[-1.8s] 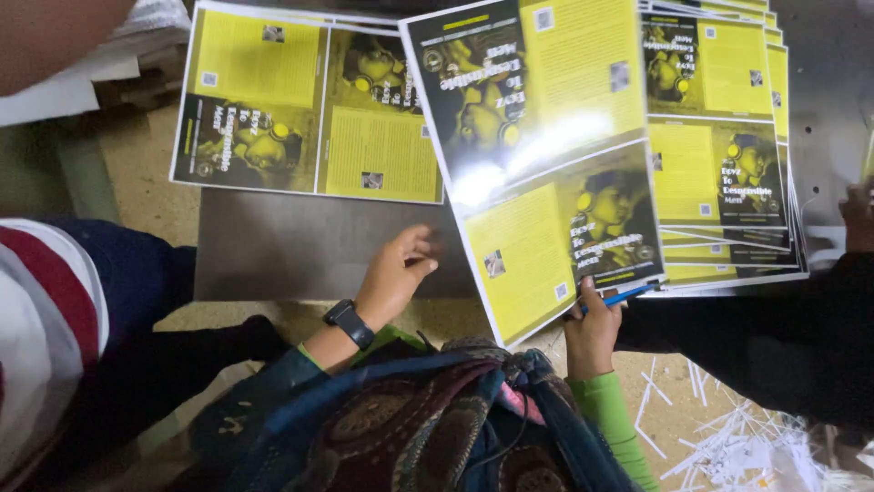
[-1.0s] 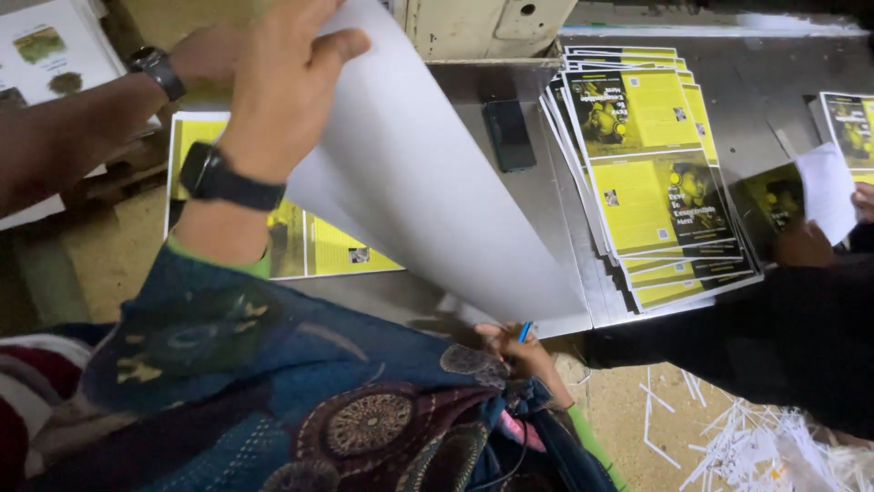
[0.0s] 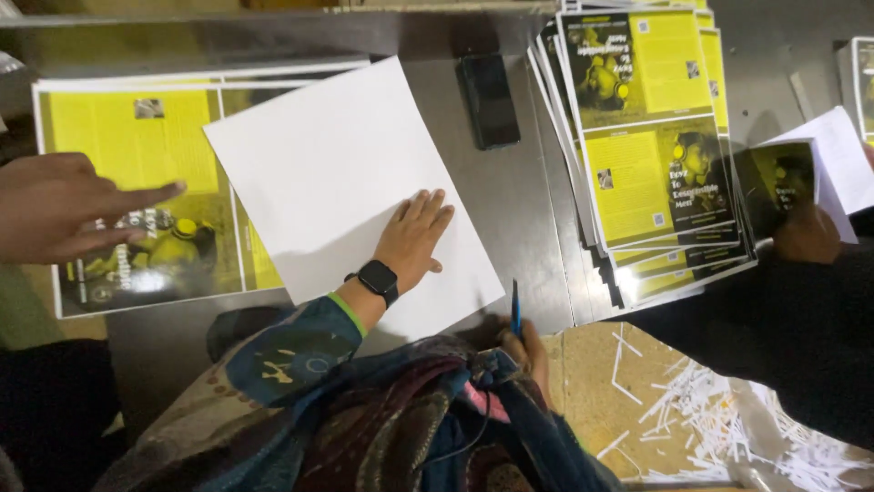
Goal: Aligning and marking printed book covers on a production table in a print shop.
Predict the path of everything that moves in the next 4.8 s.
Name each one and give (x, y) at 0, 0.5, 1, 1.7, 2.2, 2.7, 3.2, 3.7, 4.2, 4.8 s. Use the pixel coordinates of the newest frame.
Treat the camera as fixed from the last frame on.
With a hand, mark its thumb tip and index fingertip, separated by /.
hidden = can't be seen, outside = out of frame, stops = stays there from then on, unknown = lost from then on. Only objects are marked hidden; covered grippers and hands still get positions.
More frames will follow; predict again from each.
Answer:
glossy yellow and black book cover sheet with white back: (352, 202) (348, 193) (342, 188) (342, 188) (342, 188) (342, 188) (342, 188) (342, 188) (349, 200) (366, 219)
blue utility knife: (516, 312) (472, 209) (461, 190) (472, 218) (487, 246) (500, 272) (516, 307) (520, 325) (544, 320) (518, 288)
left hand: (438, 269)/(450, 211) (435, 242)/(447, 193) (428, 224)/(438, 191) (429, 228)/(443, 185) (425, 240)/(452, 190) (433, 266)/(456, 193) (436, 268)/(456, 194) (436, 268)/(454, 193) (430, 260)/(443, 198) (370, 124)/(355, 84)
right hand: (503, 328)/(495, 329) (480, 226)/(475, 204) (466, 203)/(458, 182) (482, 231)/(471, 214) (496, 262)/(487, 244) (506, 288)/(498, 270) (520, 322)/(513, 303) (530, 347)/(523, 328) (545, 340)/(547, 327) (504, 308)/(510, 289)

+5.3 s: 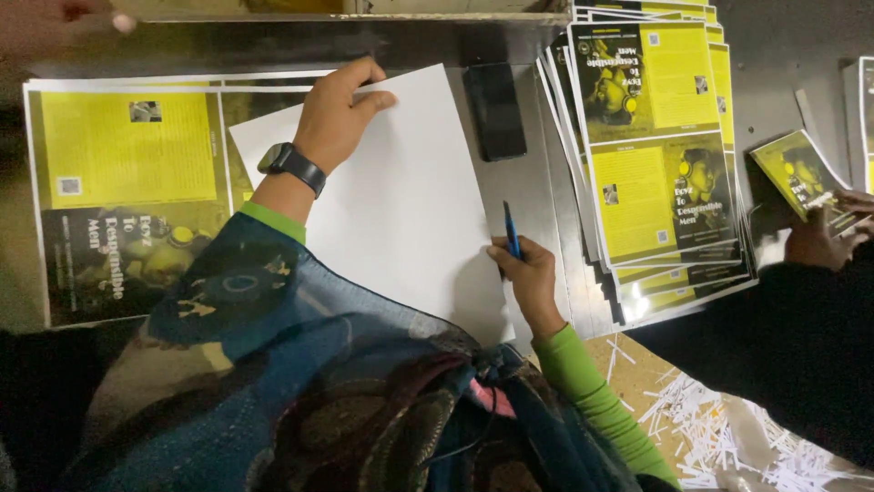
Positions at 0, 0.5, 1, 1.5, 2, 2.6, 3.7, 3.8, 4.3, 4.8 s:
glossy yellow and black book cover sheet with white back: (371, 219) (364, 212) (361, 208) (383, 213) (380, 214) (362, 205) (356, 200) (349, 201) (328, 202) (347, 207)
blue utility knife: (512, 232) (504, 229) (524, 300) (516, 237) (510, 241) (530, 290) (513, 267) (512, 276) (550, 350) (605, 397)
left hand: (391, 96)/(379, 95) (384, 89)/(372, 83) (388, 88)/(376, 80) (421, 95)/(407, 91) (418, 95)/(403, 94) (398, 90)/(384, 84) (391, 89)/(385, 69) (384, 90)/(380, 63) (358, 82)/(346, 69) (364, 88)/(360, 65)
right hand: (490, 249)/(492, 241) (488, 248)/(489, 248) (508, 313)/(507, 317) (501, 252)/(502, 256) (503, 252)/(513, 268) (518, 310)/(518, 316) (494, 282)/(497, 286) (494, 291)/(495, 296) (536, 368)/(535, 366) (588, 401)/(605, 383)

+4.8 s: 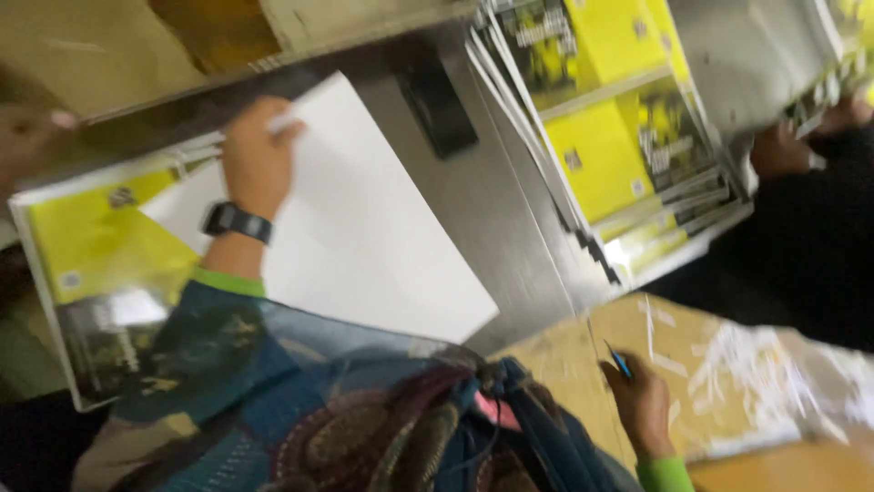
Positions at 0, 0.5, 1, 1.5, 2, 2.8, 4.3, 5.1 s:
glossy yellow and black book cover sheet with white back: (321, 239) (317, 280) (312, 340) (334, 234) (379, 197) (396, 184) (526, 148) (569, 139)
blue utility knife: (620, 362) (572, 304) (439, 297) (579, 218) (569, 256) (520, 289) (589, 294) (621, 285)
left hand: (299, 127)/(289, 108) (294, 151)/(287, 126) outside outside/(21, 102) (307, 238)/(279, 205) (315, 236)/(300, 201) (340, 288)/(333, 246) (377, 291)/(385, 284)
right hand: (603, 371)/(617, 349) (559, 326)/(556, 293) (445, 313)/(410, 330) (506, 261)/(514, 207) (531, 254)/(529, 242) (474, 302)/(488, 305) (546, 281)/(558, 289) (577, 271)/(597, 285)

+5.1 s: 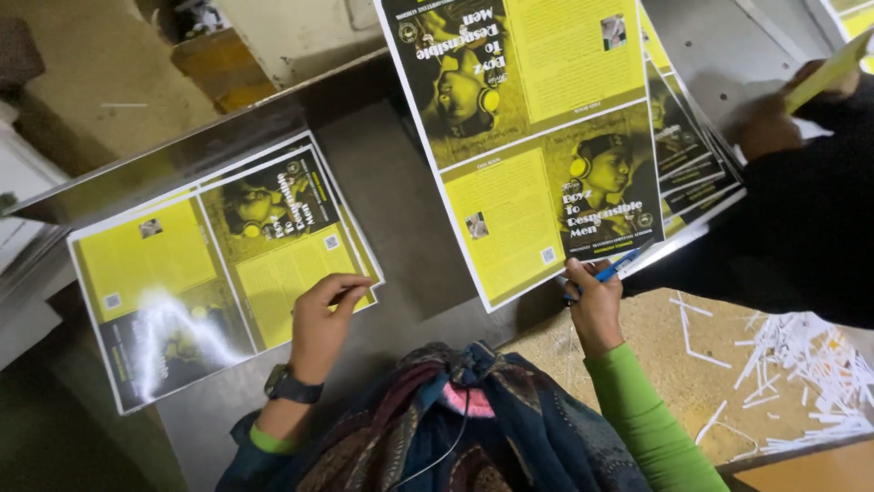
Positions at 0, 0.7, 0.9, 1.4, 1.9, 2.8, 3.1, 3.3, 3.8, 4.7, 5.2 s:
glossy yellow and black book cover sheet with white back: (539, 134) (324, 199) (340, 238) (333, 259) (352, 254) (346, 248) stops
blue utility knife: (610, 271) (579, 267) (570, 266) (548, 263) (492, 223) (484, 229) (486, 231) (487, 233) (505, 247) (548, 280) (519, 250)
left hand: (364, 288)/(370, 281) (396, 238)/(261, 120) (435, 262)/(413, 191) (452, 317)/(455, 267) (457, 335)/(475, 301) (445, 266)/(460, 227) (443, 266)/(460, 229) (442, 262)/(460, 227) (442, 262)/(463, 230) (441, 266)/(469, 236) (432, 235)/(441, 199)
right hand: (567, 261)/(587, 272) (513, 348)/(496, 333) (479, 351)/(490, 353) (548, 289)/(538, 280) (501, 237)/(495, 218) (498, 241)/(483, 225) (496, 239)/(480, 225) (500, 241)/(485, 229) (523, 259)/(508, 247) (568, 295)/(554, 282) (529, 263)/(524, 250)

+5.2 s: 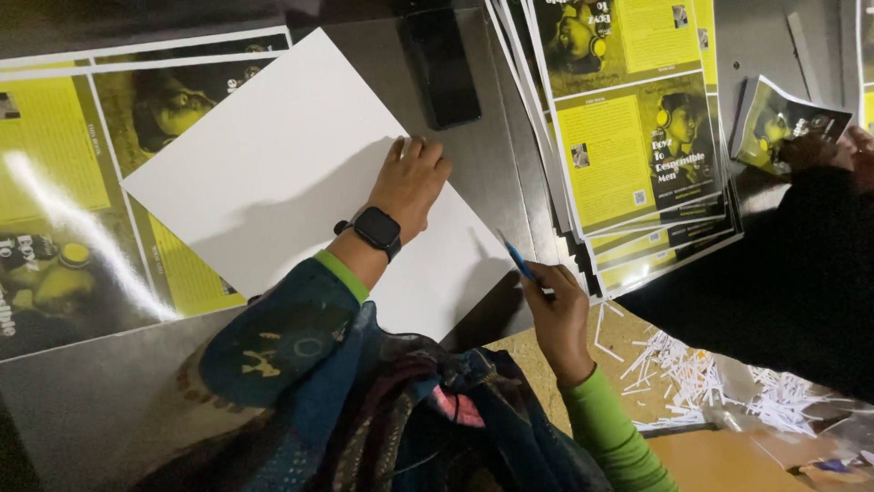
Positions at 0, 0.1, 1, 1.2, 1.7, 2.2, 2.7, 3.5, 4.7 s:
glossy yellow and black book cover sheet with white back: (317, 212) (312, 212) (308, 221) (300, 229) (328, 223) (339, 220) (327, 224) (380, 273) (691, 115)
blue utility knife: (520, 262) (506, 245) (501, 237) (501, 238) (514, 206) (509, 202) (581, 357) (567, 331) (650, 257)
left hand: (418, 214)/(440, 175) (417, 218)/(441, 171) (406, 229)/(434, 171) (411, 220)/(432, 173) (441, 196)/(452, 181) (449, 202)/(462, 187) (433, 197)/(448, 187) (440, 165)/(458, 189) (214, 303)/(229, 289)
right hand: (528, 280)/(525, 264) (515, 263)/(511, 247) (512, 251)/(509, 236) (511, 253)/(510, 239) (476, 232)/(485, 195) (478, 229)/(485, 223) (560, 379)/(554, 359) (524, 329)/(529, 321) (655, 249)/(660, 237)

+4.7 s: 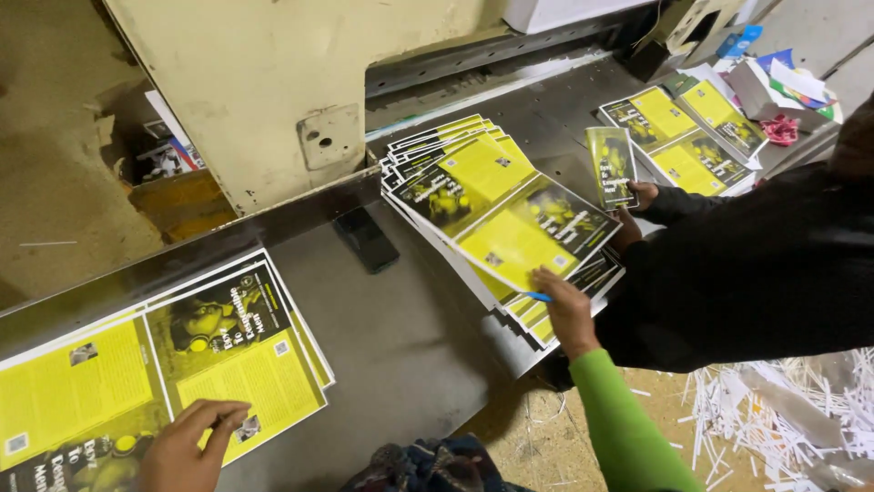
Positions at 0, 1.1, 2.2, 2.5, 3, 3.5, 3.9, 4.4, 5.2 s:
blue utility knife: (538, 297) (458, 351) (401, 371) (413, 376) stops
glossy yellow and black book cover sheet with white border: (164, 394) (164, 394) (251, 403) (264, 395) (264, 414) stops
left hand: (240, 418)/(249, 409) (267, 451)/(260, 413) outside/(348, 453) outside/(339, 461) outside outside outside outside outside
right hand: (539, 291)/(535, 281) (471, 349)/(453, 347) (382, 406)/(391, 401) (401, 390)/(405, 396) (397, 389)/(397, 392) (394, 397)/(399, 390) stops

